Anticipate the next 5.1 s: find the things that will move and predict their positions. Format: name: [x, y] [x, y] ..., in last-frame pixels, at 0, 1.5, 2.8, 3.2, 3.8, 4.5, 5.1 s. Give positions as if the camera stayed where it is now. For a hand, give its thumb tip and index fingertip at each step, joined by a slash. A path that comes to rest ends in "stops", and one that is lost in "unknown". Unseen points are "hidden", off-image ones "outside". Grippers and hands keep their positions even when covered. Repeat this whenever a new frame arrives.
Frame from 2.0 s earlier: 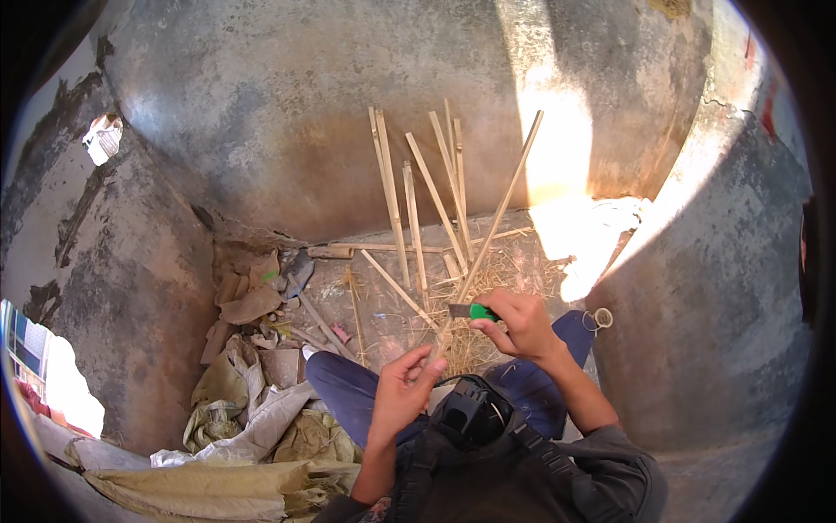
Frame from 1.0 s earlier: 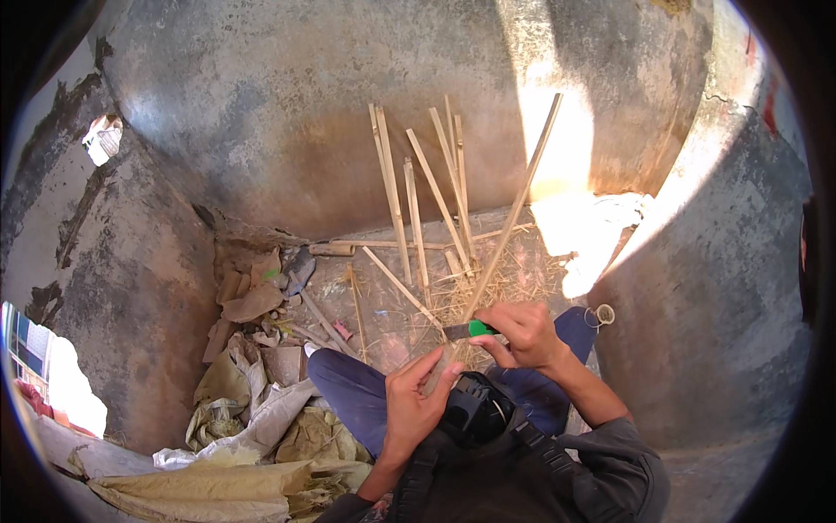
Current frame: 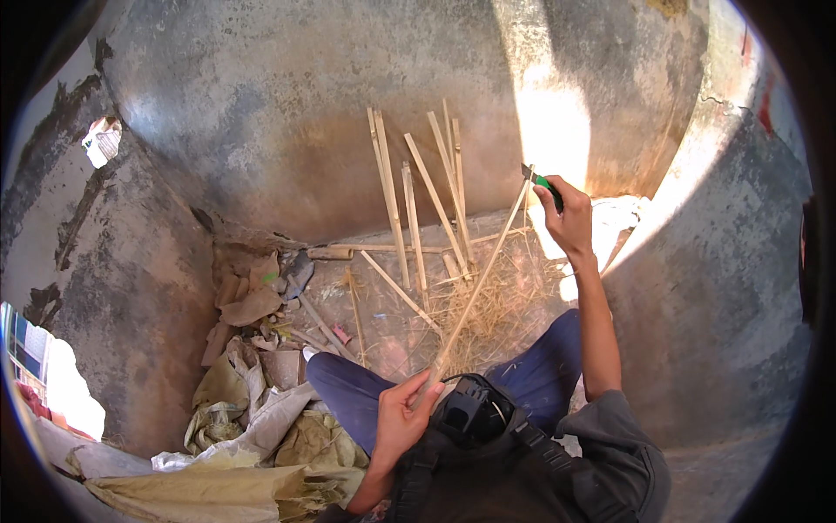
long bamboo strip: [483, 281] [494, 285] [485, 257] [486, 275] [455, 257] [482, 243] [477, 294]
green utility knife: [542, 184] [571, 197] [493, 277] [535, 194] [523, 258] [472, 324] [545, 245]
left hand: [437, 389]/[432, 373] [439, 389]/[455, 385] [436, 371]/[451, 368] [434, 379]/[447, 382] [421, 359]/[437, 363] [437, 359]/[451, 366] [433, 380]/[445, 394]
right hand: [542, 182]/[544, 184] [565, 205]/[562, 208] [487, 287]/[499, 273] [532, 200]/[534, 196] [516, 265]/[520, 254] [469, 332]/[474, 314] [533, 247]/[523, 244]

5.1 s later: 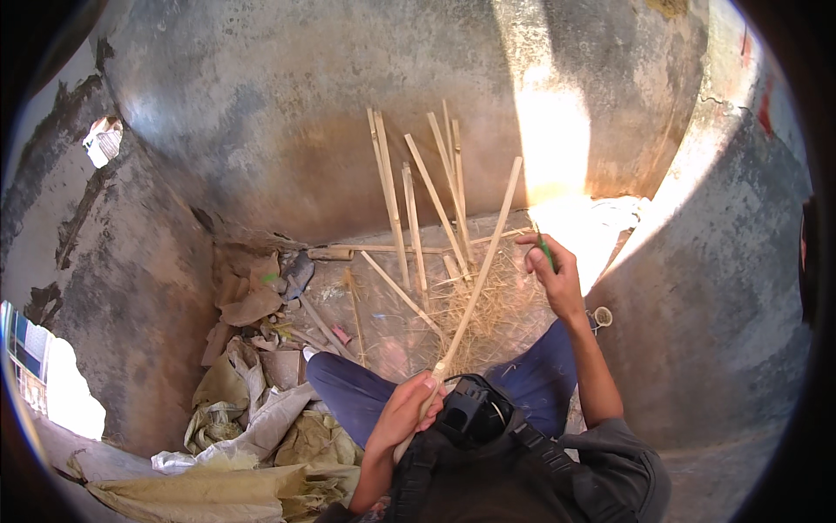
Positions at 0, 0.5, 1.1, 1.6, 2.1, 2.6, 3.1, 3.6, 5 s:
long bamboo strip: [475, 294] [485, 286] [474, 241] [486, 265] [485, 257] [483, 259] [475, 263] [477, 258] [474, 264]
green utility knife: [543, 246] [518, 270] [474, 333] [517, 262] [479, 329] [483, 309] [468, 330] [472, 321] [476, 312]
left hand: [432, 380]/[444, 394] [438, 360]/[447, 344] [457, 349]/[443, 326] [463, 363]/[451, 363] [457, 355]/[447, 357] [453, 361]/[445, 365] [452, 361]/[442, 361] [451, 358]/[439, 358] [444, 355]/[457, 376]
right hand: [531, 247]/[522, 244] [491, 279]/[482, 271] [472, 341]/[475, 323] [510, 274]/[516, 262] [474, 338]/[480, 322] [484, 311]/[492, 297] [468, 338]/[472, 322] [470, 329]/[477, 313] [475, 317]/[483, 301]

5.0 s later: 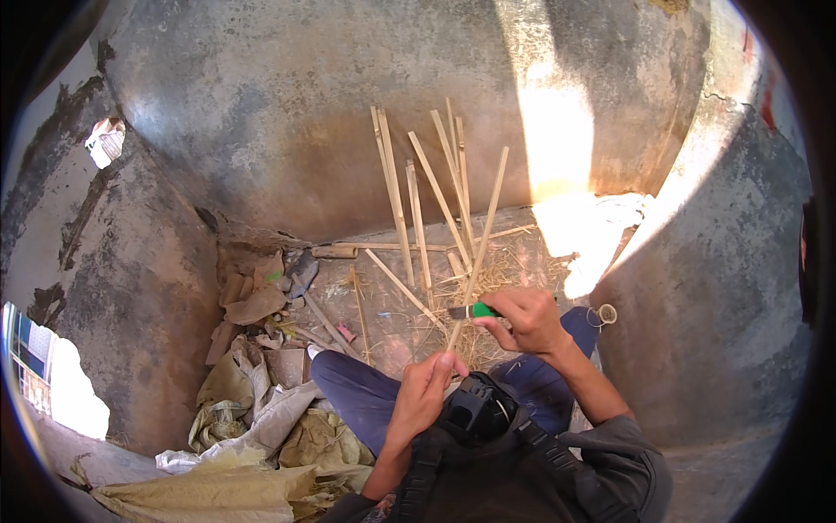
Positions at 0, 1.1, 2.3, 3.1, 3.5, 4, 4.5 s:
long bamboo strip: [478, 261] [477, 267] [485, 263] [483, 277] [484, 264] [495, 297] [488, 266]
green utility knife: [481, 310] [472, 323] [471, 338] [495, 316] [472, 341] [559, 235] [475, 336]
left hand: [448, 353]/[462, 374] [449, 356]/[458, 363] [455, 356]/[462, 357] [455, 362]/[460, 360] [460, 358]/[460, 358] [461, 381]/[463, 381] [461, 358]/[463, 357]
right hand: [479, 314]/[488, 299] [470, 335]/[476, 318] [466, 349]/[473, 332] [489, 325]/[496, 311] [466, 352]/[472, 335] [546, 243]/[549, 240] [470, 347]/[476, 329]

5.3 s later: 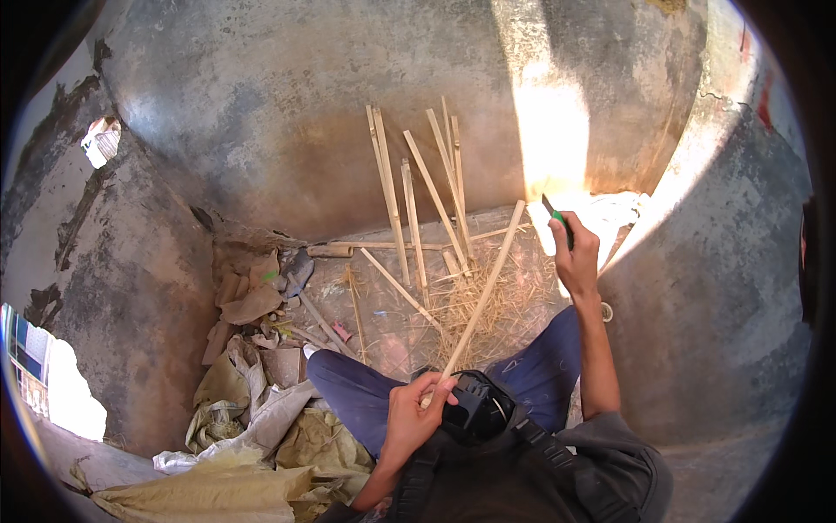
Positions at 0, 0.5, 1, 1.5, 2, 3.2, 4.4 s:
long bamboo strip: [482, 303] [478, 312] [477, 305] [481, 291] [473, 298] [472, 292] [455, 296]
green utility knife: [558, 218] [519, 273] [507, 286] [478, 330] [509, 272] [468, 332] [499, 283]
left hand: [450, 380]/[453, 379] [457, 372]/[458, 367] [460, 348]/[472, 337] [459, 350]/[467, 346] [450, 354]/[460, 341] [445, 352]/[450, 340] [430, 354]/[442, 346]
right hand: [547, 225]/[549, 224] [490, 285]/[484, 278] [497, 299]/[494, 283] [474, 340]/[481, 323] [503, 280]/[511, 266] [461, 343]/[468, 326] [493, 289]/[499, 280]

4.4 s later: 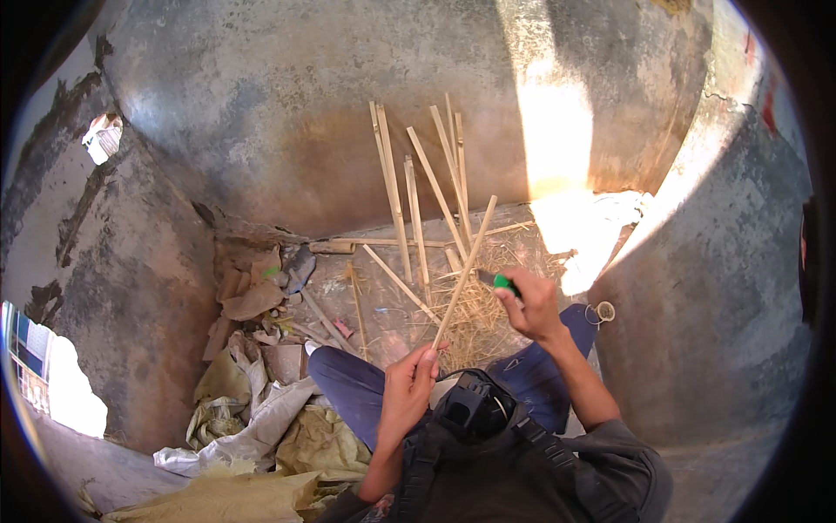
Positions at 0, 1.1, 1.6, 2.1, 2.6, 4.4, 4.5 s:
long bamboo strip: [457, 294] [460, 309] [467, 285] [475, 269] stops
green utility knife: [502, 281] [561, 224] [474, 323] [468, 334] stops
left hand: [432, 352]/[444, 344] [437, 365]/[449, 359] [449, 352]/[454, 335] stops
right hand: [496, 288]/[501, 278] [556, 230]/[555, 230] [466, 332]/[474, 316] [465, 342]/[471, 326] stops

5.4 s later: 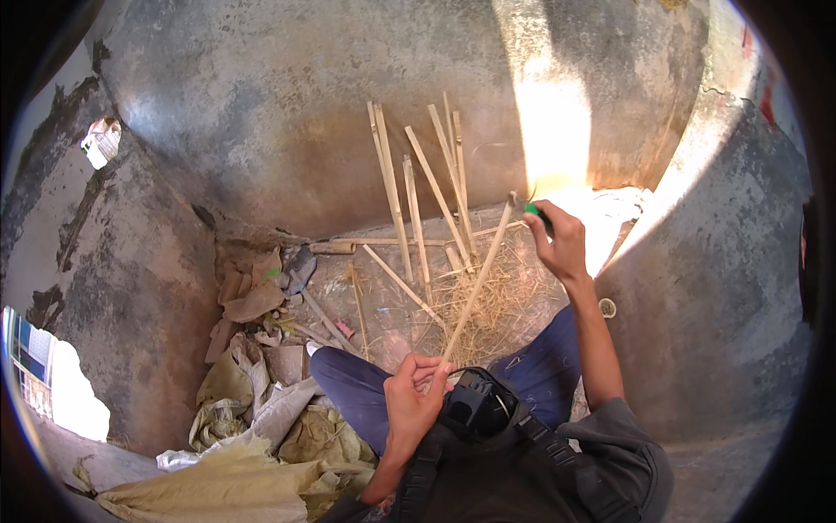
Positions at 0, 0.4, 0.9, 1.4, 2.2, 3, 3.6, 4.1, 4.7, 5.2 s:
long bamboo strip: [474, 295] [455, 287] [470, 260] [468, 266] [458, 280] [464, 284] [464, 298] [450, 308] [472, 289] [468, 296]
green utility knife: [533, 211] [545, 221] [460, 337] [475, 310] [502, 216] [505, 240] [499, 243] [563, 192] [475, 315] [501, 269]
left hand: [444, 366]/[437, 365] [432, 360]/[426, 357] [444, 348]/[437, 345] [445, 351]/[440, 350] [438, 358]/[431, 357] [450, 336]/[461, 323] [451, 351]/[461, 340] [434, 359]/[444, 352] [453, 344]/[452, 332] [450, 348]/[454, 334]
right hand: [531, 211]/[534, 207] [541, 223]/[540, 222] [456, 347]/[461, 330] [470, 317]/[477, 303] [496, 223]/[502, 212] [499, 252]/[499, 246] [495, 255]/[502, 239] [562, 192]/[565, 200] [469, 326]/[476, 309] [492, 278]/[502, 264]

